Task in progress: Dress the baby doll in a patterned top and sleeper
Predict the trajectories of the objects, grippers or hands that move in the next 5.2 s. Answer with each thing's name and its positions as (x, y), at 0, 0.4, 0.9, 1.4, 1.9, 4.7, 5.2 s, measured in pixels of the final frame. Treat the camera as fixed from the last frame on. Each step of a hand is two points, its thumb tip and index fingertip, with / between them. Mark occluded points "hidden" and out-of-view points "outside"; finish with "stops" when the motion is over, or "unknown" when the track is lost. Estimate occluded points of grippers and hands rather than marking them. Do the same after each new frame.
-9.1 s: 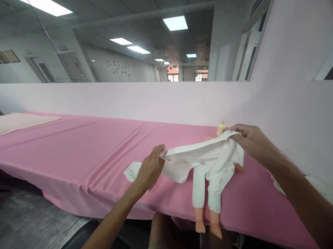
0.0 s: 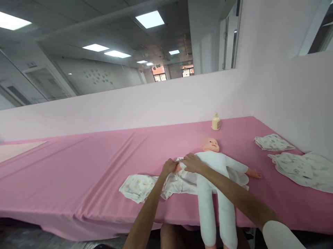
baby doll: (215, 181) (216, 179) (214, 180) (214, 179) (212, 178) (206, 179) (208, 181)
patterned baby top: hidden (180, 180) (183, 173) (191, 168) (198, 161) (216, 163) (212, 162)
right hand: (185, 169)/(181, 162) (186, 161)/(184, 157) (186, 161)/(185, 156) (197, 150)/(194, 150) (257, 179)/(256, 183) (240, 156)/(238, 153) (235, 178)/(231, 177)

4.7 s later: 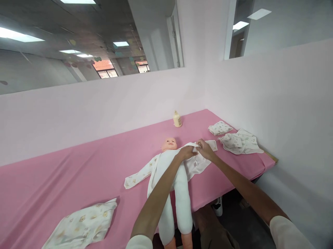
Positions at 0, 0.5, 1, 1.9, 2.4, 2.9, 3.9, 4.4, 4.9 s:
patterned baby top: (180, 160) (175, 161) (172, 166) (175, 170) (174, 170) (174, 170) (173, 172) stops
left hand: (197, 154)/(195, 153) (186, 159)/(188, 157) (156, 178)/(155, 185) (164, 158)/(164, 157) (163, 153)/(163, 156) (165, 153)/(166, 154) (168, 155)/(169, 156) stops
right hand: (197, 148)/(196, 145) (195, 170)/(192, 169) (189, 166)/(188, 169) (173, 155)/(175, 155) (180, 153)/(179, 153) (177, 149)/(179, 154) (170, 153)/(168, 154) (171, 157)/(167, 160) (174, 158)/(168, 153)

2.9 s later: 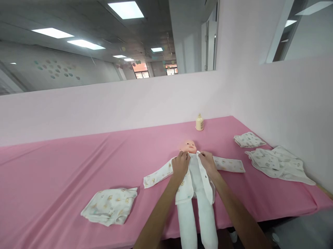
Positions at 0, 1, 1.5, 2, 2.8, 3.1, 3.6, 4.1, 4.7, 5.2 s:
patterned baby top: (194, 174) (192, 177) (191, 177) (191, 178) (192, 171) (191, 168) stops
left hand: (187, 154)/(186, 155) (189, 157)/(190, 158) (187, 158)/(192, 160) (187, 156)/(190, 159) (184, 170)/(187, 171) (177, 176)/(184, 165) (180, 168)/(184, 168) (183, 162)/(187, 161) (188, 166)/(190, 169) (189, 169)/(192, 170)
right hand: (199, 154)/(201, 159) (192, 156)/(189, 157) (193, 160)/(188, 162) (195, 162)/(190, 155) (200, 171)/(197, 173) (202, 167)/(198, 167) (200, 168)/(196, 165) (199, 166)/(195, 168) (197, 163)/(192, 162) (195, 169)/(191, 167)

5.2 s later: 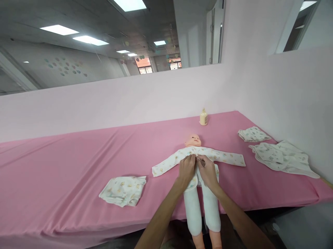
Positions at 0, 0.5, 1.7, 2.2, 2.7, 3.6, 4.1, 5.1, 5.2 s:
left hand: (193, 160)/(195, 161) (193, 156)/(195, 163) (193, 179)/(197, 172) (190, 172)/(194, 170) (191, 171)/(194, 173) (198, 169)/(199, 170) (197, 171)/(200, 169) (198, 171)/(201, 176) (198, 170)/(201, 174)
right hand: (199, 160)/(195, 158) (198, 163)/(192, 158) (205, 176)/(200, 172) (200, 175)/(200, 174) (205, 177)/(201, 175) (206, 168)/(201, 170) (206, 171)/(200, 171) (206, 177)/(198, 170) (207, 177)/(200, 170)

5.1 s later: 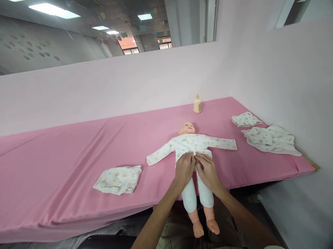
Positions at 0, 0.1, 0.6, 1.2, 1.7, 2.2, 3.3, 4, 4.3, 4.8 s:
patterned baby top: (192, 146) (192, 146) (192, 147) (193, 149) (193, 153) (190, 148) stops
patterned baby pants: (118, 179) (118, 179) (118, 179) (118, 179) (118, 179) (118, 179) (118, 179) (125, 180) (122, 182) (176, 202)
left hand: (192, 157)/(195, 162) (192, 157)/(195, 160) (191, 153)/(193, 158) (188, 161)/(190, 159) (175, 179)/(179, 171) (169, 158)/(173, 153) (175, 147)/(175, 140) (116, 177)/(109, 173) (109, 180)/(111, 180) (153, 230)/(156, 165)
right hand: (199, 163)/(192, 157) (200, 162)/(193, 156) (198, 162)/(191, 155) (201, 165)/(197, 158) (212, 174)/(208, 166) (210, 149)/(208, 148) (206, 144)/(203, 139) (222, 173)/(223, 164) (219, 179)/(219, 170) (170, 179)/(170, 164)

